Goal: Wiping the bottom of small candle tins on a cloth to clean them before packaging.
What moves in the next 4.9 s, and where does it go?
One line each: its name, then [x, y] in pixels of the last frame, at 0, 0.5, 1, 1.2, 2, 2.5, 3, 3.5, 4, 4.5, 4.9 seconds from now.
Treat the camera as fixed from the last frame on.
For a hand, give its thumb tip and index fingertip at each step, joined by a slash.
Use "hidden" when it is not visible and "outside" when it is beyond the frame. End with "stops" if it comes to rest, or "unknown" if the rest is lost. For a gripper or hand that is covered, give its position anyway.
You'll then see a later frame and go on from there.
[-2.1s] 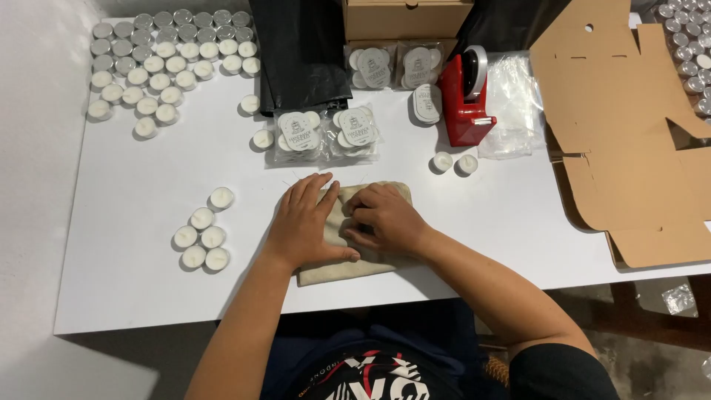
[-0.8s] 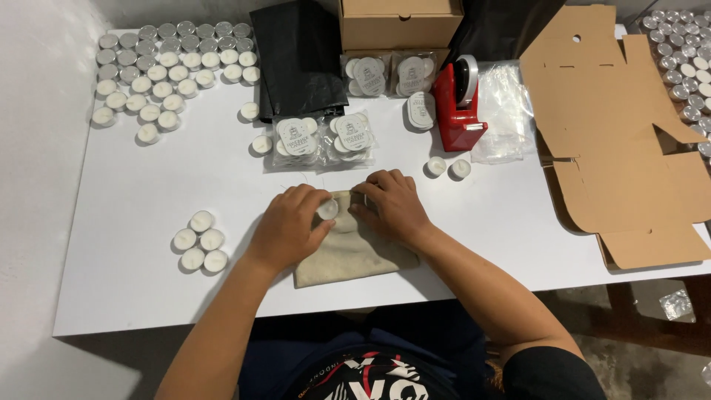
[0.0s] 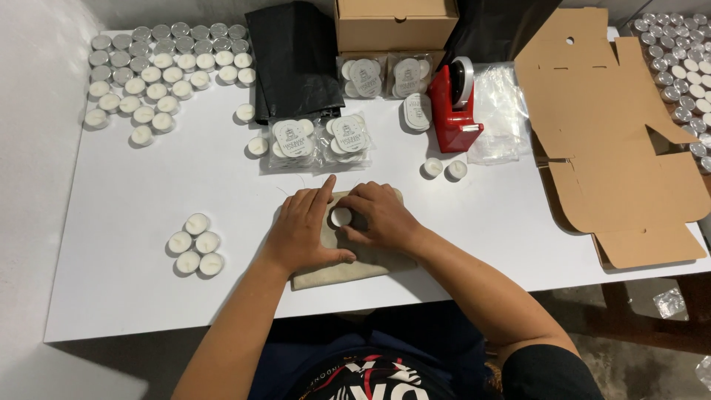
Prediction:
white tealight candle in metal tin: [341, 217] [347, 225] [351, 224] [370, 196] [371, 194] [348, 217] [349, 224] [350, 227] [350, 228] [350, 229] [347, 211]
left hand: [355, 258]/[333, 177] [355, 269]/[335, 179] [356, 274]/[338, 182] [358, 274]/[337, 182] [359, 277]/[334, 181] [356, 275]/[335, 182] [354, 272]/[337, 184] [357, 273]/[341, 190] [357, 265]/[342, 196] stops
right hand: [343, 230]/[340, 205] [344, 241]/[347, 215] [349, 240]/[351, 212] [367, 211]/[375, 186] [365, 205]/[376, 186] [350, 230]/[343, 204] [349, 233]/[345, 211] [347, 239]/[347, 218] [347, 242]/[349, 218] [345, 240]/[347, 218] [344, 226]/[345, 201]

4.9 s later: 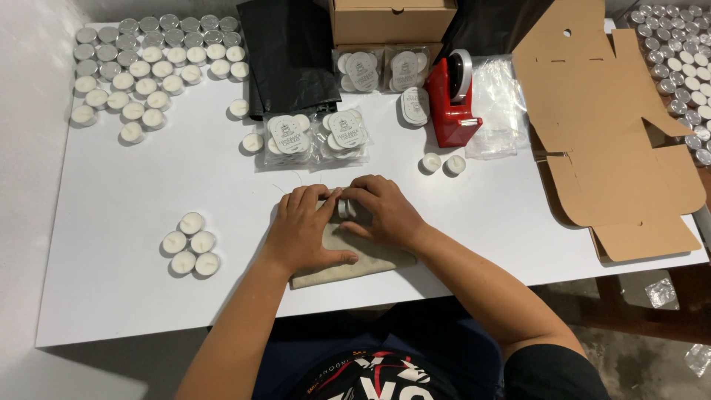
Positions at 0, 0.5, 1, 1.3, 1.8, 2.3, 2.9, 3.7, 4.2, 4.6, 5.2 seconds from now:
white tealight candle in metal tin: [344, 208] [345, 209] [348, 214] [347, 230] [346, 214] [344, 211] [346, 212] [351, 240] [356, 219] stops
right hand: [341, 223]/[342, 197] [341, 220]/[341, 199] [347, 211]/[344, 200] [347, 246]/[350, 223] [345, 227]/[342, 205] [342, 222]/[337, 202] [345, 220]/[341, 201] [339, 258]/[346, 235] [348, 240]/[346, 209] [349, 236]/[343, 209] [345, 233]/[354, 211]

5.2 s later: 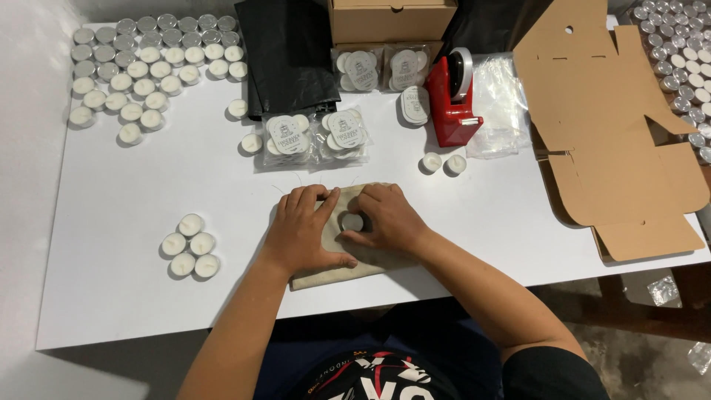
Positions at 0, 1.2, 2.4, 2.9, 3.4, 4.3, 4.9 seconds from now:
white tealight candle in metal tin: [352, 222] [350, 221] [354, 212] [355, 219] [354, 228] [359, 246] [370, 250]
left hand: [360, 266]/[336, 193] [356, 258]/[329, 187] [356, 258]/[327, 188] [356, 257]/[329, 187] [355, 258]/[328, 187] [367, 314]/[349, 278] [362, 310]/[358, 283]
right hand: [346, 234]/[354, 212] [346, 234]/[349, 212] [345, 223]/[354, 202] [350, 232]/[350, 210] [353, 243]/[346, 220] [358, 256]/[353, 235] [362, 259]/[364, 239]

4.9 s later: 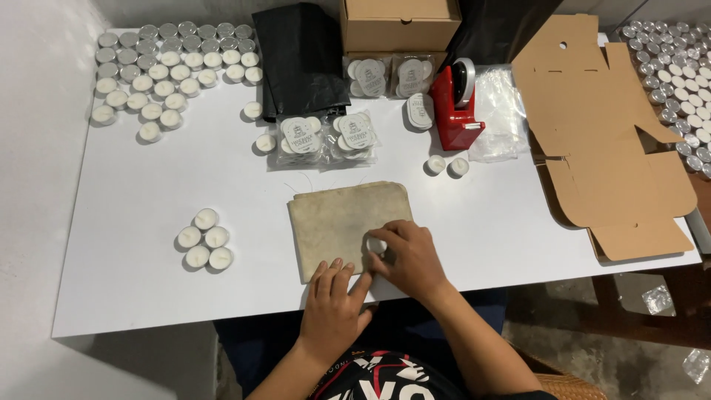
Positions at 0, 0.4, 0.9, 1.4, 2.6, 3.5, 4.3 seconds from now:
white tealight candle in metal tin: [377, 244] [366, 244] [352, 237] [353, 231] [346, 222] [344, 216] [346, 223]
left hand: [368, 303]/[366, 276] [365, 311]/[368, 283] [375, 309]/[371, 275] [372, 311]/[374, 269] [350, 256]/[330, 220] stops
right hand: [369, 253]/[371, 234] [364, 252]/[359, 236] [351, 248]/[341, 228] [350, 241]/[339, 224] [341, 235]/[345, 212] [347, 230]/[343, 207] [345, 235]/[346, 213]

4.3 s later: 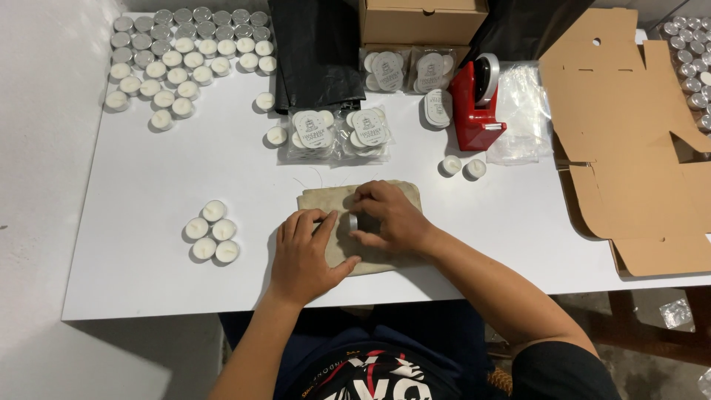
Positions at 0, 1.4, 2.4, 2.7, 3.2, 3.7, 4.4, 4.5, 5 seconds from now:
white tealight candle in metal tin: [353, 223] [363, 218] [492, 167] stops
white tealight candle in metal tin: [227, 251] [227, 251] [227, 251] [227, 251] [237, 253] [248, 254] [368, 218] stops
left hand: [357, 257]/[333, 217] [357, 257]/[333, 217] [356, 258]/[335, 218] [357, 258]/[334, 218] [252, 255]/[241, 243] [257, 264]/[256, 253] [367, 246]/[357, 194] [369, 251]/[357, 188] [370, 256]/[358, 185]
right hand: [351, 235]/[353, 212] [364, 227]/[353, 205] [480, 177]/[498, 161] [483, 177]/[501, 163] [481, 183]/[502, 170] [482, 181]/[497, 166] [375, 230]/[362, 204] [371, 228]/[359, 208] [365, 228]/[366, 208]

